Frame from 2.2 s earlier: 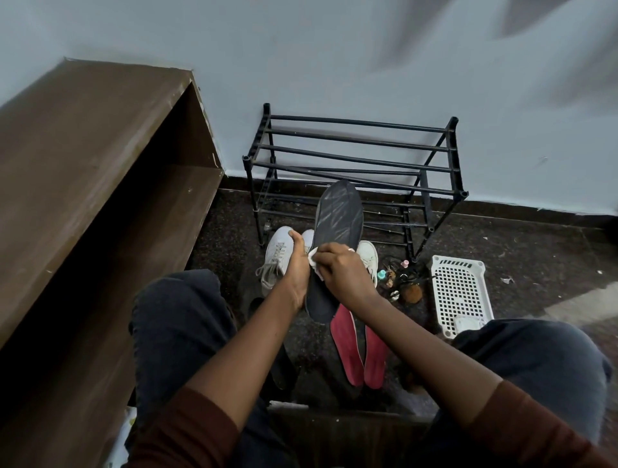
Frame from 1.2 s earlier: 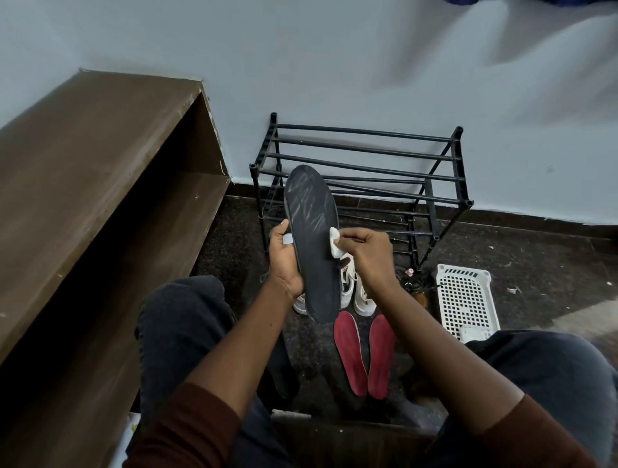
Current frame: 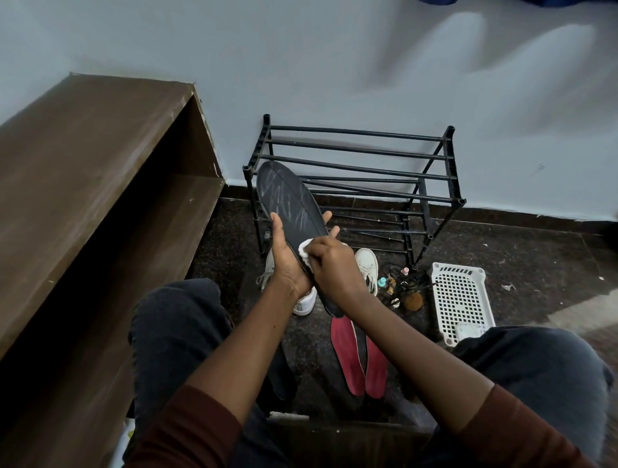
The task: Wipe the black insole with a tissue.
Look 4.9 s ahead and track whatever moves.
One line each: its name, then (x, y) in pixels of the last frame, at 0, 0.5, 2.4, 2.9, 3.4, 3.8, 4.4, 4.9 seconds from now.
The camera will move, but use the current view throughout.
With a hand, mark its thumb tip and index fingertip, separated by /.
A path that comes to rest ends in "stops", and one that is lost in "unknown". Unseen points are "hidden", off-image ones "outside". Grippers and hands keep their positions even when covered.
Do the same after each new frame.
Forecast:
black insole: (301, 235) (299, 232) (318, 219) (322, 230) (328, 239) (321, 244) (322, 245) (296, 262)
white tissue: (305, 249) (303, 256) (308, 243) (299, 251) (302, 259) (293, 282) (332, 252) (315, 261)
left hand: (278, 214)/(332, 218) (273, 213)/(325, 212) (296, 232)/(318, 232) (285, 231)/(331, 225) (301, 237)/(329, 245) (318, 266)/(320, 255) (328, 246)/(341, 248) (289, 227)/(308, 230)
right hand: (315, 256)/(308, 256) (312, 260)/(305, 258) (313, 251)/(309, 254) (305, 257)/(298, 257) (307, 267)/(300, 266) (295, 286)/(291, 285) (336, 256)/(332, 249) (314, 269)/(315, 262)

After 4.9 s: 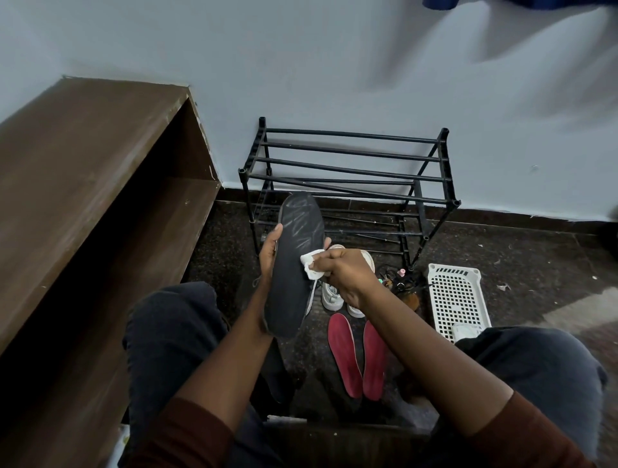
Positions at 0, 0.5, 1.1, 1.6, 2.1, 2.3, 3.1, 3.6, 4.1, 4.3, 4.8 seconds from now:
black insole: (293, 265) (298, 267) (306, 282) (308, 278) (317, 282) (314, 279) (310, 279) (315, 282) (314, 283) (313, 284) (317, 288)
white tissue: (312, 263) (303, 262) (306, 277) (318, 249) (321, 247) (313, 257) (304, 273) (311, 253) (321, 242) (320, 244) (326, 260)
left hand: (285, 230)/(305, 233) (296, 220)/(325, 224) (294, 236)/(318, 236) (305, 235)/(326, 230) (315, 238)/(333, 233) (310, 234)/(328, 229) (303, 234)/(319, 229) (310, 235)/(329, 230) (307, 239)/(330, 233) (308, 234)/(330, 232) (312, 257)/(333, 258)
right hand: (310, 272)/(312, 265) (316, 278)/(311, 280) (313, 288)/(305, 284) (326, 247)/(319, 248) (329, 242)/(322, 242) (321, 251)/(313, 248) (312, 265)/(304, 262) (320, 247)/(314, 248) (329, 239)/(323, 238) (327, 239)/(322, 236) (335, 262)/(329, 260)

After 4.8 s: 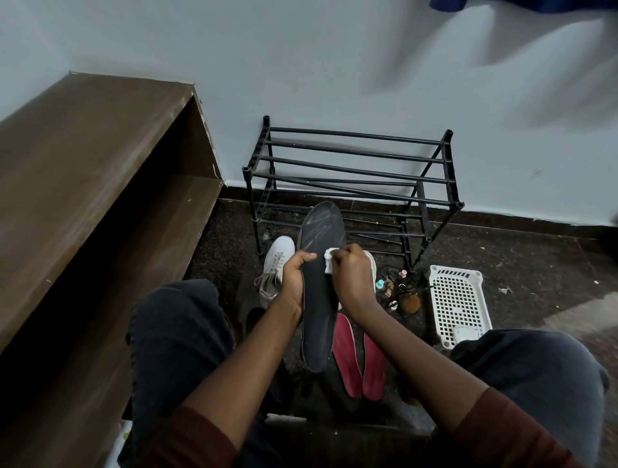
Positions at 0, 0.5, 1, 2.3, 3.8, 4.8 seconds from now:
black insole: (320, 287) (314, 281) (316, 286) (303, 291) (313, 315) (313, 314)
white tissue: (329, 260) (333, 267) (332, 246) (296, 282) (306, 282) (315, 265)
left hand: (316, 256)/(336, 257) (302, 257)/(314, 255) (304, 261)/(324, 257) (287, 229)/(314, 235) (297, 251)/(333, 275) (296, 241)/(343, 253)
right hand: (338, 261)/(332, 260) (341, 266)/(334, 261) (340, 244)/(335, 244) (302, 281)/(299, 285) (310, 282)/(305, 281) (319, 270)/(317, 272)

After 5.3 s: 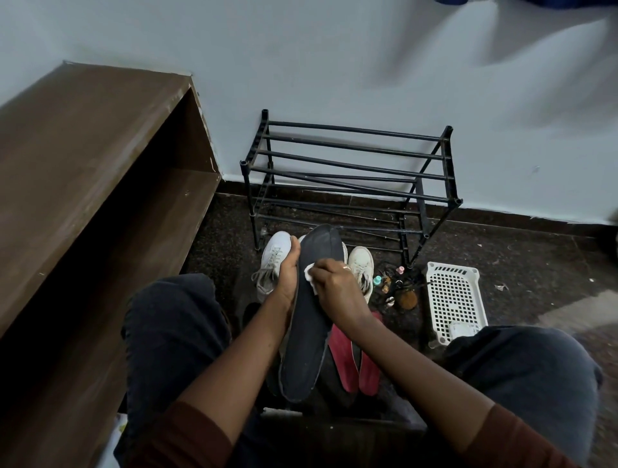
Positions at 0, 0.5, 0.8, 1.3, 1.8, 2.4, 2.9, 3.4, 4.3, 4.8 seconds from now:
black insole: (312, 314) (311, 317) (321, 319) (315, 324) (311, 324) (310, 323) (312, 324) (311, 324) (307, 327) (305, 330)
white tissue: (310, 276) (332, 243) (324, 239) (321, 235) (312, 249) (329, 244) (309, 246) (311, 244) (311, 248) (307, 267)
left hand: (295, 238)/(333, 246) (303, 242)/(332, 247) (309, 233)/(339, 243) (304, 240)/(339, 243) (304, 235)/(338, 255) (304, 230)/(339, 251) (298, 233)/(340, 247) (303, 235)/(333, 247) (310, 246)/(324, 247) (297, 242)/(330, 253)
right hand: (316, 278)/(312, 280) (340, 238)/(334, 233) (333, 239)/(330, 238) (322, 248)/(320, 251) (319, 258)/(314, 260) (344, 256)/(326, 224) (316, 261)/(310, 260) (325, 253)/(310, 251) (320, 250)/(317, 228) (315, 264)/(315, 246)

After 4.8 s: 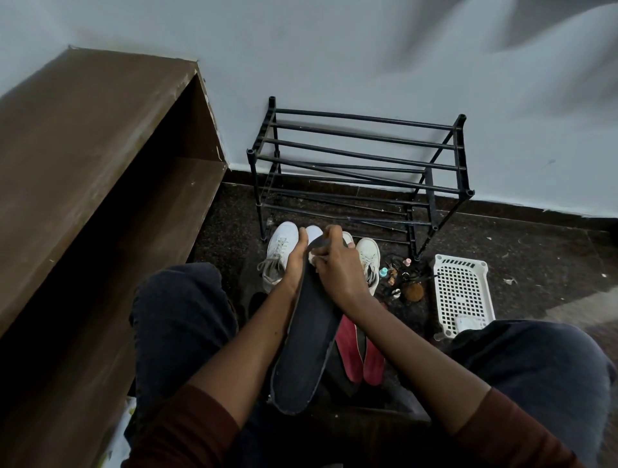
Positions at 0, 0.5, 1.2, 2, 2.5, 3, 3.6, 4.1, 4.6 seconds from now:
black insole: (311, 320) (316, 323) (317, 324) (315, 314) (312, 299) (317, 285) (319, 281) (315, 277) (318, 263)
white tissue: (314, 258) (353, 243) (327, 243) (340, 231) (310, 261) (320, 242) (330, 243) (322, 246) (305, 263)
left hand: (304, 232)/(337, 244) (319, 245)/(335, 245) (305, 235)/(342, 241) (321, 243)/(345, 244) (291, 223)/(330, 235) (308, 230)/(338, 240) (306, 230)/(339, 236) (304, 228)/(335, 233) (295, 228)/(331, 245)
right hand: (322, 255)/(323, 236) (353, 244)/(359, 228) (333, 241)/(335, 230) (349, 233)/(350, 220) (313, 259)/(316, 248) (326, 240)/(330, 229) (338, 241)/(339, 230) (331, 243)/(330, 232) (309, 263)/(312, 246)

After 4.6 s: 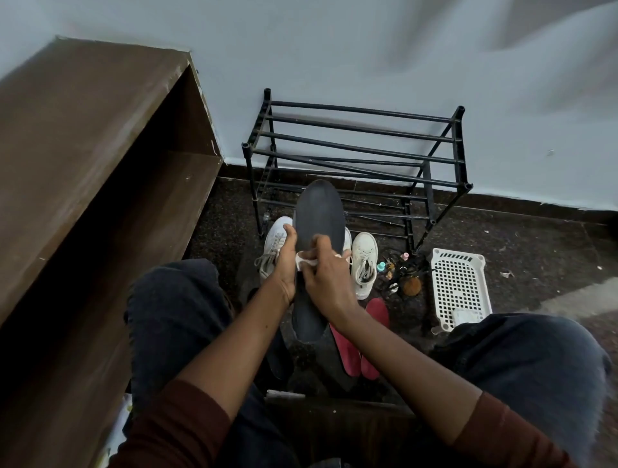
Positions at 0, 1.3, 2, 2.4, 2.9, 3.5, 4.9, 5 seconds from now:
black insole: (315, 259) (318, 237) (321, 232) (317, 228) (311, 223) (307, 228) (318, 240) (319, 242)
white tissue: (302, 260) (312, 232) (339, 206) (316, 245) (314, 249) (301, 264) (338, 222) (348, 215)
left hand: (292, 224)/(329, 241) (302, 223)/(336, 227) (328, 252)/(340, 249) (309, 228)/(332, 231) (294, 223)/(327, 227) (294, 222)/(329, 238) (299, 232)/(326, 243) (304, 228)/(326, 244)
right hand: (305, 260)/(309, 242) (319, 233)/(323, 215) (348, 206)/(350, 190) (323, 245)/(325, 227) (319, 247)/(319, 233) (308, 270)/(303, 257) (344, 222)/(343, 206) (354, 214)/(355, 199)

